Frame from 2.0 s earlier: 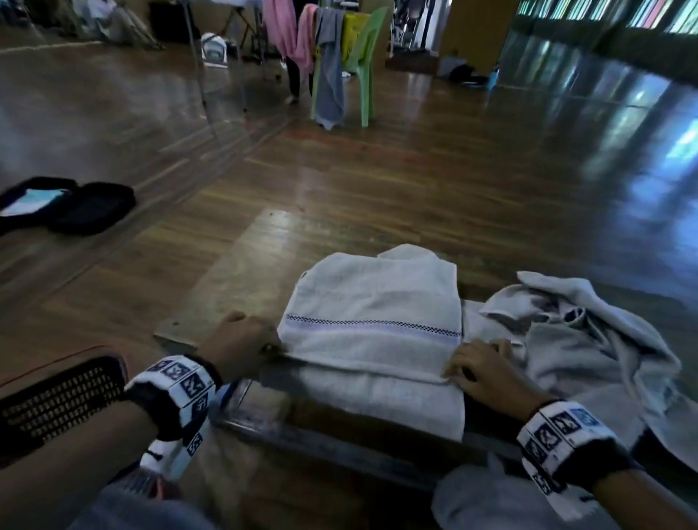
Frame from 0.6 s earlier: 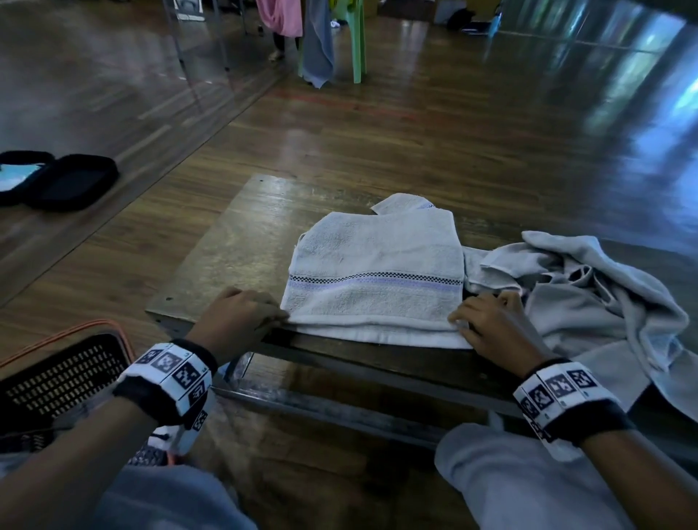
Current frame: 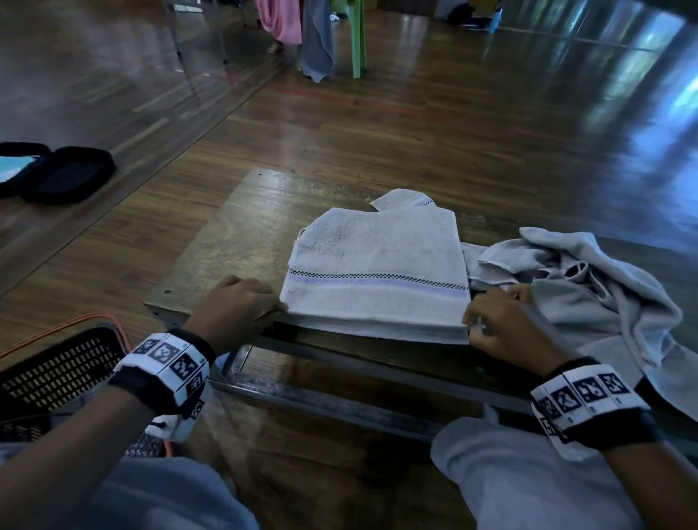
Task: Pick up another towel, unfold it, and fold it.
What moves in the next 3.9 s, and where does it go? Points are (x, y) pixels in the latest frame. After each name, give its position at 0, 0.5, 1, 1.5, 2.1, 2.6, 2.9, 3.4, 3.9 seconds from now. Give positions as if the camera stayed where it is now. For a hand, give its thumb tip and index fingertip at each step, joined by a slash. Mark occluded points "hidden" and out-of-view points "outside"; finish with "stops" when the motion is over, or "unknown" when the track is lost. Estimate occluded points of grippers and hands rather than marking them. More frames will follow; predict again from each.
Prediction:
white towel with checkered stripe: (377, 275) (376, 276) (377, 274) (376, 275) (376, 273) (387, 253) (405, 200) (394, 307) (385, 338)
left hand: (281, 314)/(283, 316) (276, 325)/(281, 322) (281, 316)/(283, 318) (282, 316)/(281, 319) (277, 313)/(277, 314) (273, 263)/(273, 259) (251, 92)/(249, 90) (271, 197)/(275, 197) (285, 314)/(287, 311)
right hand: (475, 330)/(470, 328) (461, 337)/(459, 340) (465, 335)/(455, 330) (462, 337)/(455, 330) (465, 335)/(458, 326) (506, 271)/(500, 267) (624, 151)/(621, 135) (539, 219)/(534, 213) (492, 336)/(482, 335)

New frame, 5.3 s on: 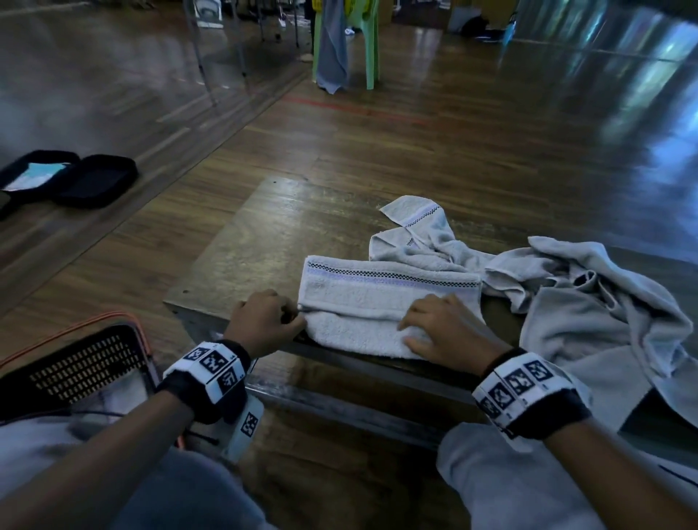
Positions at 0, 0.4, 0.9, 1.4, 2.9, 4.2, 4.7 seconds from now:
white towel with checkered stripe: (384, 306) (381, 301) (381, 302) (379, 305) (393, 317) (386, 310) (387, 322)
left hand: (304, 315)/(297, 321) (308, 318)/(285, 336) (312, 316)/(305, 303) (300, 335)/(285, 328) (297, 339)/(294, 333) (295, 361)/(298, 332) (291, 339)/(293, 332)
right hand: (403, 338)/(399, 331) (374, 340)/(371, 330) (376, 344)/(372, 332) (383, 349)/(375, 334) (498, 343)/(488, 334) (480, 364)/(479, 356) (481, 390)/(478, 373)

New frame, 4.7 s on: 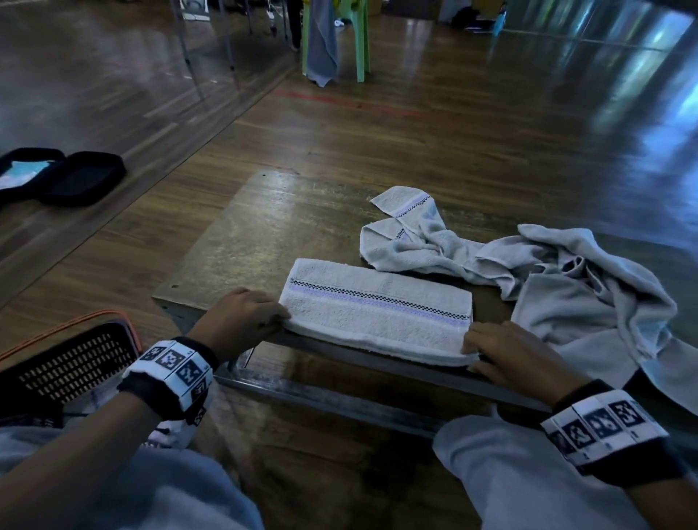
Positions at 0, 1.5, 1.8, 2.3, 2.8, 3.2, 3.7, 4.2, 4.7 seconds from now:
white towel with checkered stripe: (377, 311) (383, 315) (352, 295) (347, 294) (394, 305) (398, 311) (372, 317) (365, 316) (365, 340)
left hand: (282, 330)/(284, 323) (352, 327)/(362, 303) (324, 295)/(335, 286) (403, 386)/(401, 355) (448, 365)/(440, 355) (373, 312)/(362, 312) (325, 306)/(318, 311) (317, 305)/(309, 304) (315, 295)/(318, 297)
right hand: (472, 376)/(469, 359) (434, 326)/(432, 311) (442, 300)/(438, 295) (435, 298)/(440, 301) (475, 287)/(475, 278) (429, 264)/(419, 252) (369, 258)/(372, 262) (357, 261)/(350, 258) (390, 297)/(387, 288)

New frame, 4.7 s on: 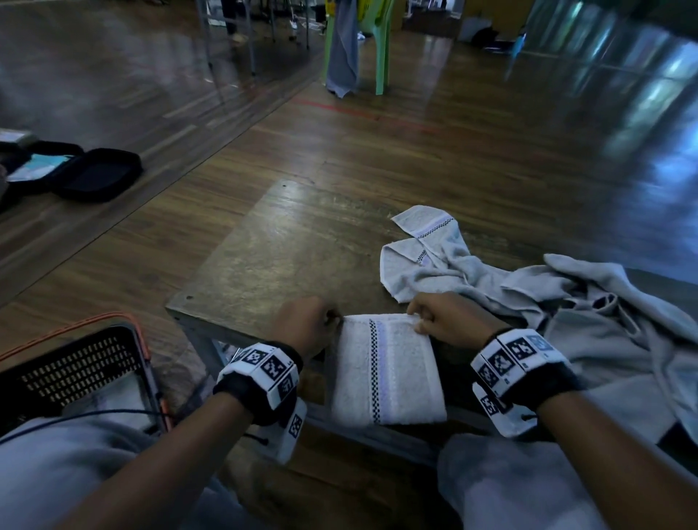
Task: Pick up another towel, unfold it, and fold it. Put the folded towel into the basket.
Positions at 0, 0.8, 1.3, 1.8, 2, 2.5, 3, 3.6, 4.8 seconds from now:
white towel with checkered stripe: (385, 368) (397, 367) (397, 368) (398, 366) (399, 364) (392, 358) (394, 352) (392, 351) (273, 372)
left hand: (335, 318)/(337, 319) (352, 314)/(348, 314) (366, 321)/(366, 320) (361, 313)/(361, 312) (359, 309)/(360, 307) (391, 355)/(373, 314) (380, 338)/(358, 299) (354, 331)/(339, 311) (180, 347)/(179, 307)
right hand: (413, 325)/(409, 314) (425, 324)/(427, 316) (429, 326)/(430, 318) (430, 314)/(434, 310) (428, 318)/(426, 320) (408, 351)/(416, 317) (423, 334)/(423, 306) (423, 327)/(431, 334) (357, 330)/(333, 302)

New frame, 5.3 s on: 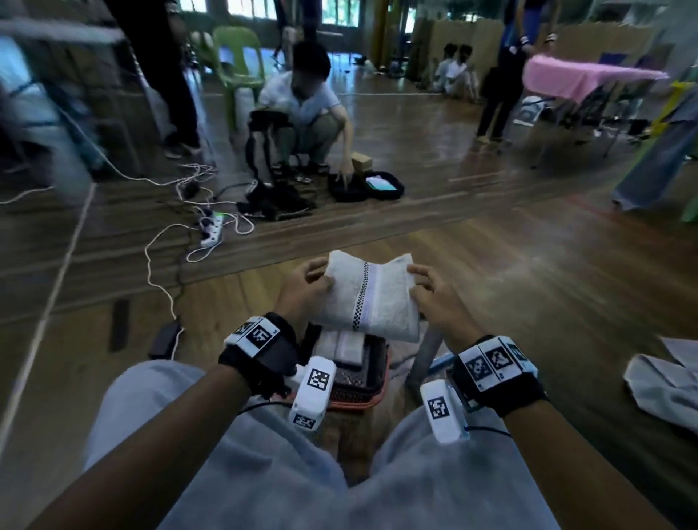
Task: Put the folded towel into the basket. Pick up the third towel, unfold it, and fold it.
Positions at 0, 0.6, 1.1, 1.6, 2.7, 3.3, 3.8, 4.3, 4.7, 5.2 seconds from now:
white towel with checkered stripe: (368, 295) (338, 338) (340, 334) (342, 337) (342, 338) (348, 330) stops
left hand: (331, 278)/(333, 262) (315, 321)/(315, 313) (323, 326)/(323, 318) (324, 331)/(323, 323) (335, 332)/(332, 321) (333, 339)/(330, 338) (350, 231)/(341, 232) (440, 225)/(428, 220) (608, 312)/(593, 296) outside/(680, 412)
right hand: (414, 287)/(405, 268) (364, 329)/(362, 321) (358, 334)/(358, 325) (361, 339)/(362, 328) (349, 332)/(358, 321) (350, 340)/(358, 334) (374, 237)/(382, 239) (489, 256)/(496, 264) (688, 373)/(685, 386) outside

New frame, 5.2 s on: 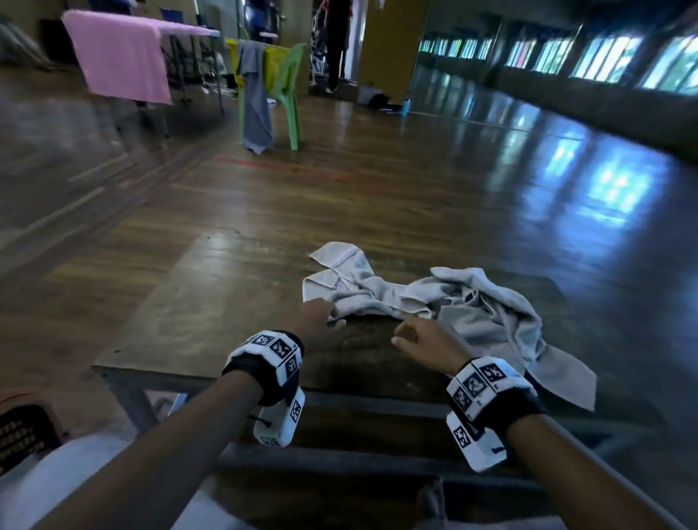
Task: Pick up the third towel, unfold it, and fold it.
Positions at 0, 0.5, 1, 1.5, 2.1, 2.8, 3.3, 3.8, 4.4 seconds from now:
second white towel with checkered stripe: (354, 287) (350, 286) (342, 336) (338, 327) (345, 329) (301, 347) (316, 331) (319, 353) (308, 343)
left hand: (343, 318)/(335, 317) (332, 332)/(333, 315) (325, 373)/(317, 374) (328, 333)/(315, 340) (321, 326)/(309, 331) (249, 323)/(252, 317) (204, 312)/(207, 307) (218, 339)/(223, 334) (195, 306)/(203, 308)
right hand: (392, 337)/(397, 338) (368, 328)/(364, 308) (370, 363)/(365, 360) (359, 326)/(357, 319) (372, 327)/(372, 325) (293, 324)/(298, 306) (361, 271)/(360, 280) (347, 315)/(355, 316) (379, 292)/(382, 295)

